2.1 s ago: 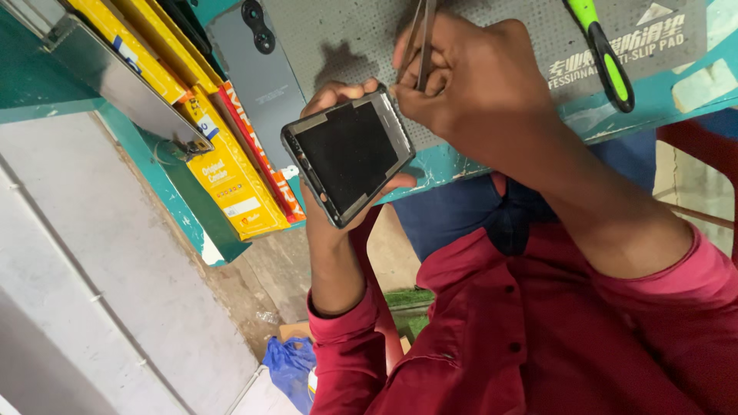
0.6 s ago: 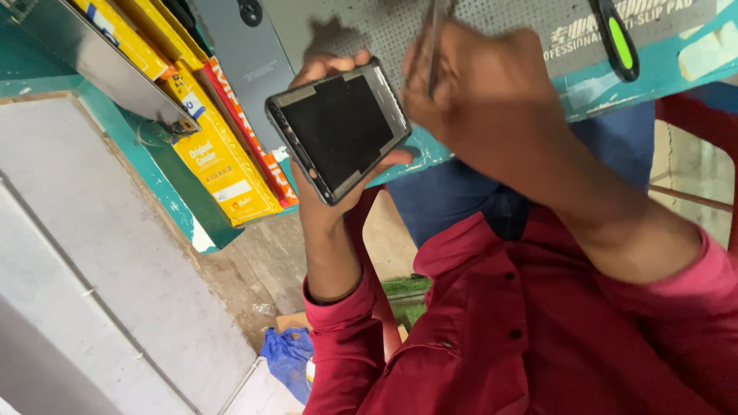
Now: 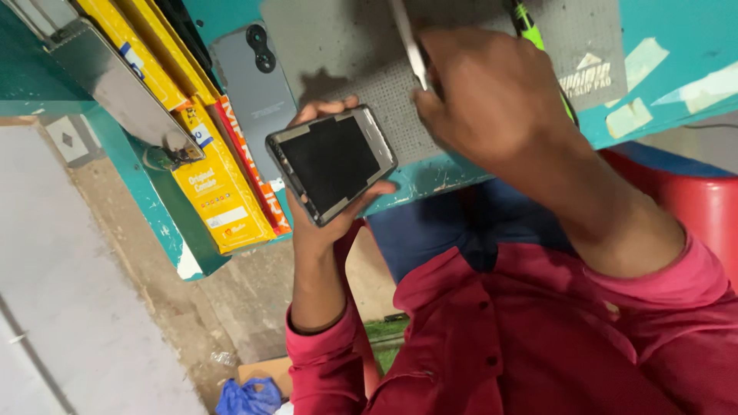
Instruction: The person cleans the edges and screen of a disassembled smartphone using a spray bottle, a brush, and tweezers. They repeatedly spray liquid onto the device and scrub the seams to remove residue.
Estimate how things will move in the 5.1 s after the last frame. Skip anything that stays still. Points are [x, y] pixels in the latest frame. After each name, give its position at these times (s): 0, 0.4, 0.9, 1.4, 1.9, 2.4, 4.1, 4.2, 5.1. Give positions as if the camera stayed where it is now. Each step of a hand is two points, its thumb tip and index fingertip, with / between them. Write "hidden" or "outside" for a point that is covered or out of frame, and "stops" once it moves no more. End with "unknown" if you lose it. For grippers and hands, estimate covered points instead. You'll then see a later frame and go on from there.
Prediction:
disassembled smartphone frame: [332, 163] [306, 177] [284, 170] [331, 243] [351, 238] [276, 183] [282, 159] [295, 156] [271, 172]
metal tweezers: [408, 40] [328, 111] stops
green and black brush: [530, 35] [499, 63] [458, 101] [472, 208] [493, 213] [514, 75] [423, 54] stops
left hand: [399, 197]/[318, 114] [365, 226]/[290, 120] [330, 235]/[274, 117] [338, 285]/[332, 198] [352, 279]/[359, 190] [290, 249]/[278, 116] [320, 203]/[264, 113] [327, 197]/[270, 106] [305, 215]/[254, 116]
right hand: [420, 91]/[433, 68] [546, 23]/[529, 0] [417, 111]/[382, 110] [449, 214]/[425, 210] [468, 218]/[447, 217] [465, 90]/[449, 92] unknown

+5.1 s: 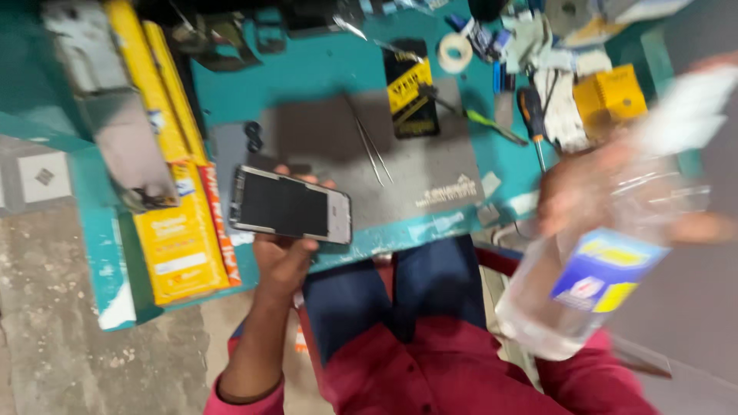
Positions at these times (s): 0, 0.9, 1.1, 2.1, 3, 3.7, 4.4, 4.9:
disassembled smartphone frame: [291, 207] [331, 215] [333, 217] [333, 217] [331, 220] [330, 223] [325, 219] [320, 221]
green and black brush: [473, 115] [473, 115] [473, 115] [473, 115] [473, 115] [473, 115] [473, 115] [455, 143]
clear spray bottle: [605, 248] [432, 252] [426, 251] [425, 251] [427, 265] [443, 270] [572, 172] [549, 172]
left hand: [317, 241]/[284, 168] [363, 275]/[331, 187] [366, 276]/[334, 188] [363, 280]/[335, 186] [362, 273]/[329, 187] [367, 272]/[330, 190] [367, 257]/[317, 184] [363, 261]/[311, 186]
right hand: [514, 249]/[511, 157] [401, 254]/[406, 194] [396, 255]/[401, 196] [395, 251]/[403, 195] [395, 271]/[405, 216] [412, 275]/[432, 214] [580, 155]/[585, 152] [490, 148]/[487, 141]

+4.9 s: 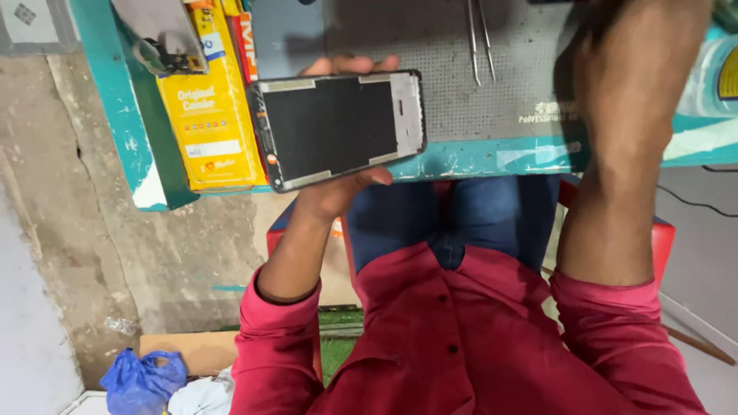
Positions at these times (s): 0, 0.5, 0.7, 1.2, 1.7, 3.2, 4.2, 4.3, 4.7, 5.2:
disassembled smartphone frame: [338, 129] [337, 129] [331, 129] [312, 96] [325, 102] [370, 101] [369, 126] [366, 124] [387, 138] [384, 160]
green and black brush: [626, 64] [550, 106] [520, 122] [485, 133] [522, 87] [537, 176] [546, 206] [539, 200] [496, 206] [526, 116]
left hand: [390, 187]/[327, 75] [392, 191]/[326, 79] [382, 191]/[322, 72] [342, 164]/[302, 30] [350, 173]/[318, 43] [357, 159]/[386, 59] [418, 253]/[303, 13] [405, 260]/[304, 15] [366, 124]/[366, 12] [364, 105]/[379, 42]
right hand: [622, 23]/[621, 9] [625, 29]/[618, 23] [506, 131]/[502, 115] [453, 120]/[448, 120] [464, 104]/[460, 103] [477, 180]/[496, 142] [474, 227]/[506, 157] [493, 205]/[505, 151] [452, 194]/[452, 181] [463, 123]/[458, 112]

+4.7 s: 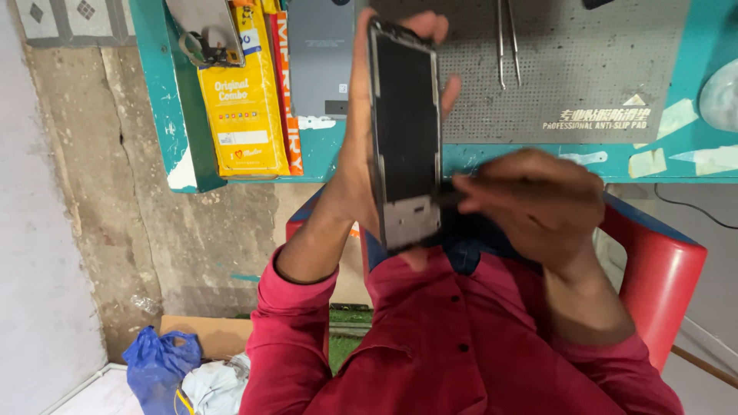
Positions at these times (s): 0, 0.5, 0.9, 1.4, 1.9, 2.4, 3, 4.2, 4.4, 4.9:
disassembled smartphone frame: [406, 133] [402, 152] [419, 184] [418, 168] [392, 179] [409, 177] [391, 152] [419, 155] [421, 156] [427, 161]
green and black brush: [502, 194] [524, 109] [518, 148] [493, 262] [496, 296] [492, 274] [503, 221] [501, 207] [493, 213] [487, 199]
left hand: [386, 114]/[395, 17] [386, 99]/[404, 43] [424, 261]/[386, 54] [464, 275]/[358, 53] [438, 275]/[337, 73] [434, 271]/[359, 62] [432, 232]/[312, 45] [474, 257]/[352, 116] [475, 258]/[356, 120] [473, 259]/[380, 129]
right hand: [465, 188]/[465, 174] [478, 120]/[473, 108] [478, 139]/[471, 119] [468, 204]/[480, 184] [456, 221]/[464, 207] [453, 193]/[460, 196] [496, 187]/[486, 163] [492, 177]/[496, 148] [484, 178]/[491, 146] [473, 142]/[476, 113]

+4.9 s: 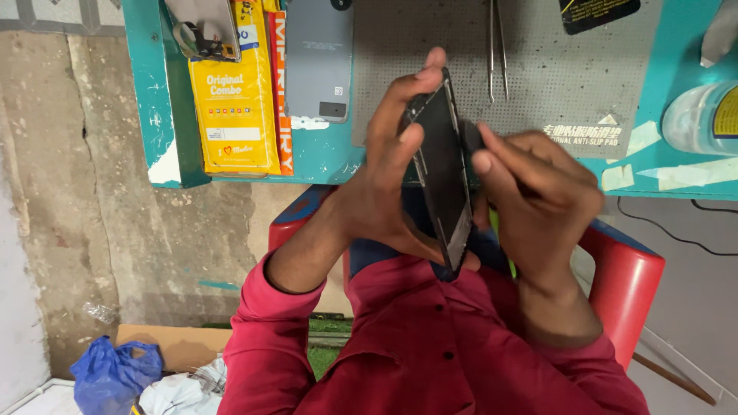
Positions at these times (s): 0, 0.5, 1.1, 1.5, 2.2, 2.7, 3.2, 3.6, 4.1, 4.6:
disassembled smartphone frame: [441, 168] [433, 171] [447, 198] [432, 210] [426, 200] [398, 165] [406, 133] [389, 130] [389, 140] [377, 161]
green and black brush: [490, 207] [491, 226] [534, 129] [551, 107] [541, 167] [507, 202] [503, 167] [499, 218] [498, 222] [529, 211]
left hand: [475, 266]/[410, 135] [462, 269]/[398, 127] [451, 305]/[424, 119] [424, 321]/[391, 105] [400, 323]/[397, 97] [404, 259]/[356, 46] [418, 260]/[354, 48] [429, 249]/[339, 43] [423, 210]/[317, 58] [472, 245]/[282, 163]
right hand: [477, 153]/[482, 126] [472, 169]/[473, 145] [488, 122]/[492, 90] [495, 111]/[501, 82] [525, 135]/[503, 130] [458, 199]/[456, 190] [469, 160]/[457, 157] [467, 198]/[460, 191] [466, 218]/[457, 211] [513, 193]/[505, 185]

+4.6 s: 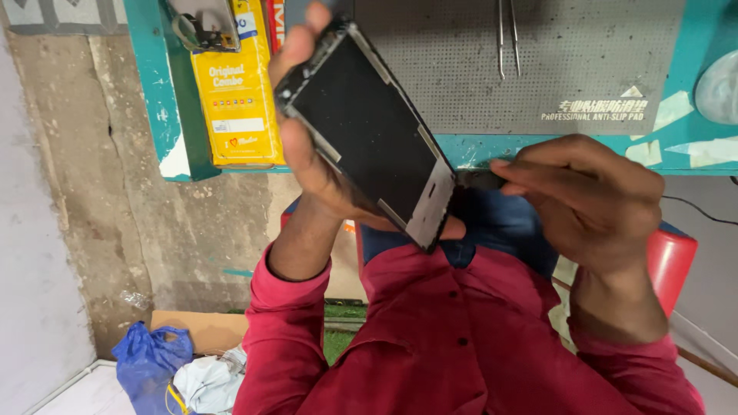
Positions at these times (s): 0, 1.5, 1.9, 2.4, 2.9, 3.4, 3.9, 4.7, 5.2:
disassembled smartphone frame: [369, 136] [342, 118] [369, 117] [388, 127] [372, 108] [381, 109] [395, 113] [414, 124] [425, 136]
green and black brush: [536, 187] [576, 167] [535, 186] [525, 214] [537, 196] [521, 198] [518, 192] [527, 166] [532, 184]
left hand: [474, 223]/[266, 138] [219, 181]/[206, 51] [277, 176]/[261, 54] [320, 196]/[282, 76] [362, 192]/[271, 47] [495, 193]/[295, 167] [499, 177]/[310, 107] [498, 204]/[343, 166] [501, 233]/[360, 152]
right hand: [521, 168]/[511, 160] [547, 144]/[559, 131] [515, 147]/[527, 131] [504, 151]/[517, 135] [521, 136]/[532, 120] [503, 135]/[520, 117] [504, 131]/[519, 114] [494, 118]/[514, 101] [506, 128]/[526, 104]

